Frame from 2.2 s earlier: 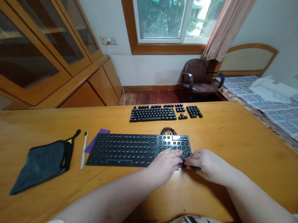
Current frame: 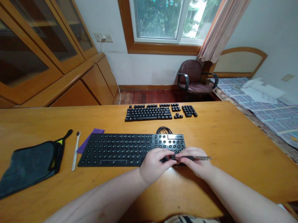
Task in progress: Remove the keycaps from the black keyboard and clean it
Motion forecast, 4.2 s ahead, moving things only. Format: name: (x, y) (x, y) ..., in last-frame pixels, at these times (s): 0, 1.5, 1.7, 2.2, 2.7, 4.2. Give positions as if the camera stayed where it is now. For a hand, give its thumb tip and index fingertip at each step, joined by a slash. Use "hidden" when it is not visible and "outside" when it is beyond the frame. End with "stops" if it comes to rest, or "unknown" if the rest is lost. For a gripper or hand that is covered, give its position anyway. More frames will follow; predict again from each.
wire keycap puller with black handle: (191, 158) (183, 159) hidden hidden hidden (200, 116)
black keycap: (174, 158) (172, 152) (191, 123) (193, 118) (194, 117) (195, 115)
left hand: (176, 162)/(175, 155) (175, 156)/(170, 146) (172, 149)/(169, 143) stops
right hand: (180, 160)/(176, 157) (176, 158)/(173, 153) (191, 126)/(191, 123) (193, 120)/(193, 117) (195, 119)/(194, 117) (196, 117)/(198, 117)

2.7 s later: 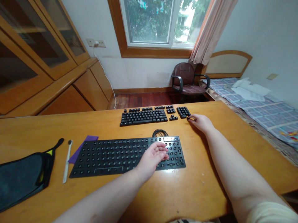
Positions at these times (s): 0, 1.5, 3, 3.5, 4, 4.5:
wire keycap puller with black handle: hidden (194, 117) (200, 116) (201, 116) (197, 115) (203, 121)
left hand: (167, 152)/(165, 147) (168, 153)/(165, 148) (168, 154)/(166, 149) (169, 154)/(166, 149) (172, 159)/(169, 152) (146, 174)/(153, 163)
right hand: (190, 120)/(189, 118) (191, 118)/(193, 118) (197, 117)/(200, 116) (199, 117)/(199, 116) (196, 116)/(200, 110) (187, 129)/(186, 124)

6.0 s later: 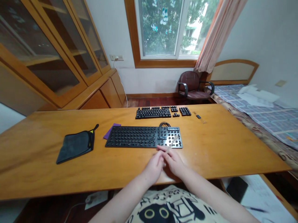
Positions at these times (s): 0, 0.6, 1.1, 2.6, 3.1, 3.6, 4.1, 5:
black keyboard base: (144, 137) (148, 137) (160, 144) (165, 144) stops
white toothbrush: (171, 145) (181, 139) (178, 136) (161, 150) (159, 145) (151, 150) (146, 149) (143, 166)
right hand: (165, 152)/(159, 148) (184, 143)/(180, 141) (184, 144)/(180, 138) (170, 158)/(163, 151) (164, 156)/(158, 148) (154, 161)/(148, 154) (150, 163)/(143, 155) (156, 168)/(147, 162)

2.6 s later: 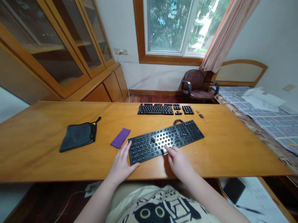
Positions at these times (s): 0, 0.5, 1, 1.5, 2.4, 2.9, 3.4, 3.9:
white toothbrush: (161, 146) (159, 141) (150, 146) (145, 145) (141, 161) (151, 147) (157, 148) (165, 143)
left hand: (137, 161)/(130, 142) (137, 161)/(130, 142) (130, 160)/(125, 142) (127, 157)/(123, 141) (125, 154)/(124, 142) (126, 154)/(124, 142) (136, 160)/(131, 143) (148, 178)/(149, 157)
right hand: (170, 154)/(164, 147) (164, 152)/(159, 144) (155, 156)/(149, 149) (150, 158)/(144, 149) (156, 163)/(148, 157) (159, 154)/(154, 148) (165, 157)/(158, 151) (174, 152)/(169, 146)

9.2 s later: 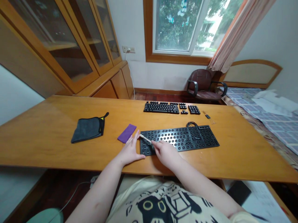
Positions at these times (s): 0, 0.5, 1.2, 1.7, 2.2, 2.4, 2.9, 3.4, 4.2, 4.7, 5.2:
white toothbrush: (149, 140) (151, 135) (150, 132) (147, 130) (146, 127) (148, 117) (160, 120) (162, 133) (169, 132) (169, 131) (179, 131)
left hand: (144, 157)/(138, 131) (144, 157)/(138, 130) (144, 156)/(137, 130) (145, 149)/(137, 129) (145, 150)/(136, 128) (145, 150)/(136, 129) (146, 154)/(139, 131) (146, 154)/(140, 131) (145, 152)/(139, 131) (144, 150)/(139, 130) (138, 147)/(137, 130)
right hand: (155, 148)/(151, 144) (161, 135)/(156, 133) (159, 130)/(153, 128) (151, 121)/(155, 124) (145, 117)/(149, 118) (151, 111)/(154, 114) (164, 118)/(168, 122) (168, 131)/(171, 133) (176, 128)/(179, 129) (177, 126)/(178, 128) (185, 130)/(185, 131)

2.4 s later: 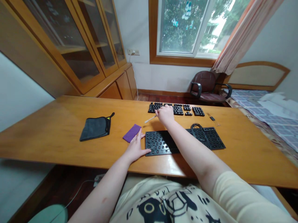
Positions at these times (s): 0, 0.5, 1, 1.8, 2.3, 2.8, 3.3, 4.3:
black keyboard base: (184, 141) (183, 141) (183, 141) (183, 141) (183, 141) (179, 144) stops
white toothbrush: (152, 118) (164, 121) (166, 134) (173, 133) (173, 132) (183, 132) (182, 125) (200, 139)
left hand: (150, 150)/(141, 129) (151, 154)/(144, 131) (151, 153)/(145, 131) (150, 152)/(144, 131) (148, 150)/(144, 130) (142, 146)/(142, 130) stops
right hand: (156, 111)/(158, 114) (169, 119)/(173, 123) (172, 131)/(175, 134) (181, 129)/(183, 130) (181, 127)/(182, 129) (189, 131)/(190, 132) (186, 128)/(186, 128) (210, 139)/(209, 140)

